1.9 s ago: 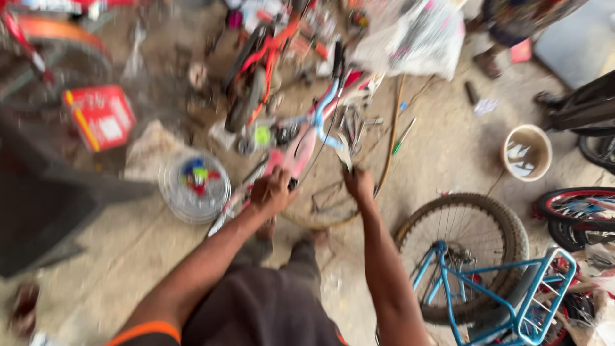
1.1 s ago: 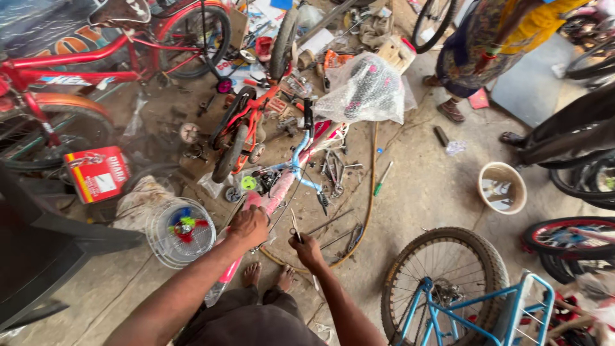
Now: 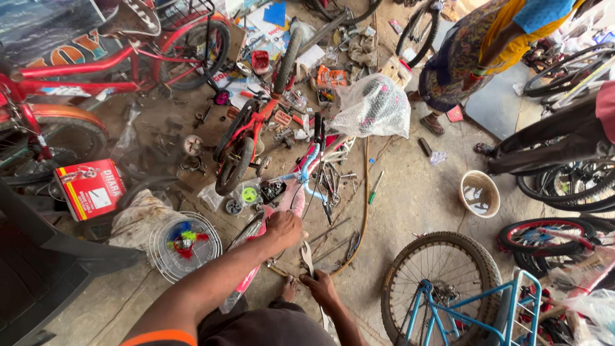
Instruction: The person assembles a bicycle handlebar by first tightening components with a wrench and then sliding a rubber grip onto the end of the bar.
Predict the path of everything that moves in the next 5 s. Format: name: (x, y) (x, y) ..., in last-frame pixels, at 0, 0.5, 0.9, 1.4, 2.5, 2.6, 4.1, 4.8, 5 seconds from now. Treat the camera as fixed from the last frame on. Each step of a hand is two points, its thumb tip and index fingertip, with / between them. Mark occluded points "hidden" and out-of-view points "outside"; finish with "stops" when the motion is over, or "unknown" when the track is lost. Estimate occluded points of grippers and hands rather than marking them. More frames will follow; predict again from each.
silver wrenches: (313, 279) (312, 285) (318, 293) (321, 291) (232, 256) (228, 265) (217, 258) (218, 262) (222, 265)
black metal bracket: hidden hidden hidden hidden (231, 248) (227, 255) (218, 251) (219, 255) (219, 258)
black headset lock nut: hidden hidden hidden hidden (273, 222) (276, 221) (285, 223) stops
left hand: (300, 232)/(291, 225) (300, 234)/(297, 222) (291, 233)/(290, 215) (291, 232)/(287, 213) (233, 236)/(242, 227) (226, 243)/(238, 228) (209, 236)/(225, 229) stops
right hand: (302, 275)/(307, 283) (298, 281)/(303, 284) (303, 281)/(308, 287) (306, 283)/(310, 287) (267, 230)/(265, 226) (274, 222)/(277, 216) (286, 226)/(286, 226) (285, 226)/(281, 226) (288, 224)/(292, 225)

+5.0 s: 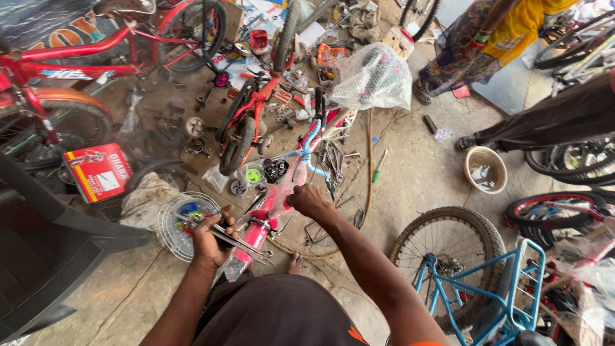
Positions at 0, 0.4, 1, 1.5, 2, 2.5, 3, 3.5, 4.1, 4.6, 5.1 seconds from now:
silver wrenches: (229, 240) (229, 244) (230, 242) (229, 242) (229, 241) (228, 240) (228, 240) (229, 241) (237, 241) (240, 242) (242, 242)
left hand: (216, 216)/(230, 209) (219, 221)/(232, 213) (220, 221)/(233, 213) (222, 219)/(235, 213) (221, 219)/(235, 212) (222, 218)/(236, 211) (223, 217)/(236, 212) (223, 218)/(237, 212) (231, 216)/(244, 211) stops
right hand: (292, 200)/(296, 202) (297, 200)/(292, 202) (294, 201)/(294, 205) (294, 206)/(289, 205) (292, 202)/(289, 206) (288, 206)/(282, 207) (287, 206)/(281, 208) (287, 204)/(285, 209) (281, 205)/(291, 202) (285, 203)/(291, 203) (290, 205)/(277, 203)

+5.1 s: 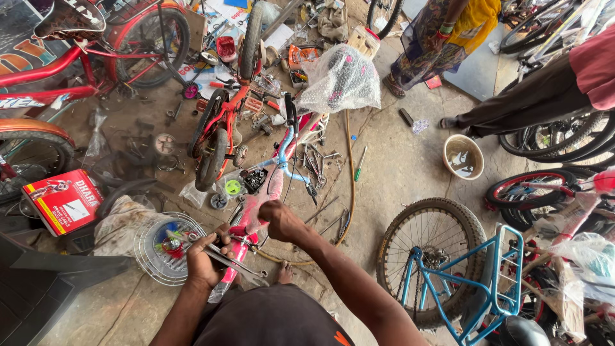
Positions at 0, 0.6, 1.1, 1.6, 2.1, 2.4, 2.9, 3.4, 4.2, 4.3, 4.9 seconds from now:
silver wrenches: (227, 260) (225, 262) (225, 264) (224, 259) (230, 242) (232, 238) (236, 236) (228, 261) (200, 343) stops
black metal bracket: (219, 254) (218, 255) (218, 257) (216, 252) hidden hidden hidden (228, 215) (244, 225) (250, 229) (252, 214)
black headset lock nut: (262, 216) (263, 215) (262, 217) hidden hidden hidden hidden hidden hidden hidden (279, 226)
left hand: (211, 235)/(226, 227) (211, 236)/(226, 228) (211, 237)/(226, 229) (209, 231)/(226, 223) (220, 225)/(222, 216) (223, 221)/(226, 219) (151, 219)/(159, 220) (237, 197)/(237, 200) (241, 201)/(261, 204) (248, 200)/(264, 206) (248, 219)/(248, 227)
right hand: (272, 216)/(258, 217) (266, 216)/(272, 214) (261, 213)/(259, 208) (263, 219)/(258, 218) (241, 260)/(243, 244) (246, 262)/(241, 246) (263, 254)/(253, 244) outside (250, 219)/(245, 226) (259, 216)/(253, 221) (281, 219)/(278, 214)

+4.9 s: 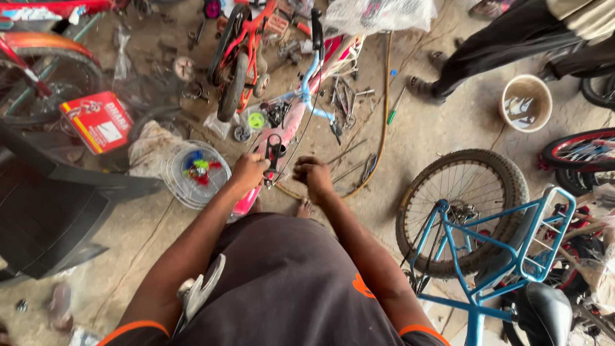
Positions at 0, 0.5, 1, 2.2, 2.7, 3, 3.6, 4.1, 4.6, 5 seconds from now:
black metal bracket: (273, 157) (277, 164) (277, 164) (271, 176) (271, 175) (273, 176) (274, 175) (274, 174) stops
black headset lock nut: (300, 171) (308, 178) (306, 157) (277, 154) (276, 155) (276, 157) (272, 156) (273, 154) (274, 149) (274, 148)
left hand: (268, 161)/(268, 169) (279, 163)/(268, 171) (273, 163)/(270, 163) (267, 163)/(260, 172) (270, 164)/(262, 176) (271, 165)/(270, 176) (270, 165)/(270, 161) (269, 161)/(264, 149) stops
right hand: (302, 164)/(299, 159) (309, 176)/(307, 169) (303, 162)/(300, 150) (275, 156)/(274, 156) (273, 156)/(277, 154) (276, 157)/(278, 158) (271, 157)/(267, 157) (267, 150)/(282, 156) (273, 150)/(272, 151) (270, 154)/(275, 150)

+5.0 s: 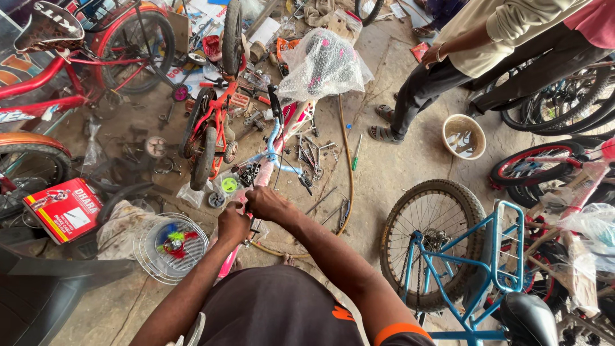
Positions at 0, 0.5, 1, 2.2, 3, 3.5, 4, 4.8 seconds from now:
black headset lock nut: (250, 204) (251, 206) (251, 204) (253, 205) (279, 198) (254, 205) stops
left hand: (244, 216)/(240, 206) (245, 217)/(244, 210) (246, 216)/(241, 205) (248, 215)/(243, 207) (251, 207)/(258, 213) (240, 201)/(255, 212) stops
right hand: (246, 210)/(251, 206) (243, 207)/(254, 201) (247, 205)/(251, 204) (251, 200)/(256, 203) (277, 205)/(275, 193) (252, 206)/(252, 203) (247, 204)/(265, 200) (251, 201)/(262, 201)

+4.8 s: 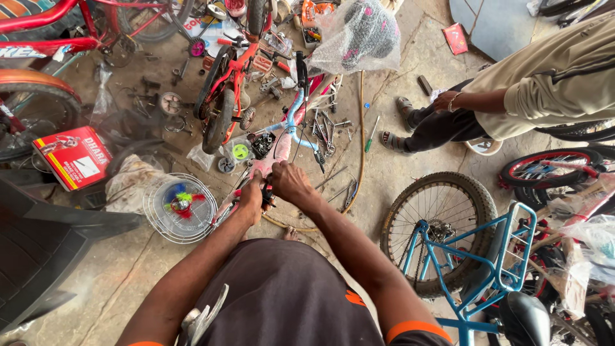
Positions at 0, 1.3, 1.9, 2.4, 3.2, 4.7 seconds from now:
left hand: (256, 170)/(270, 182) (255, 169)/(270, 179) (255, 168)/(269, 175) (255, 166)/(271, 175) (254, 166)/(268, 175) (243, 172)/(260, 183)
right hand: (268, 174)/(279, 176) (272, 166)/(283, 180) (300, 174)/(281, 148) (298, 176)/(275, 148) (295, 175)/(285, 155) (279, 171)/(287, 155)

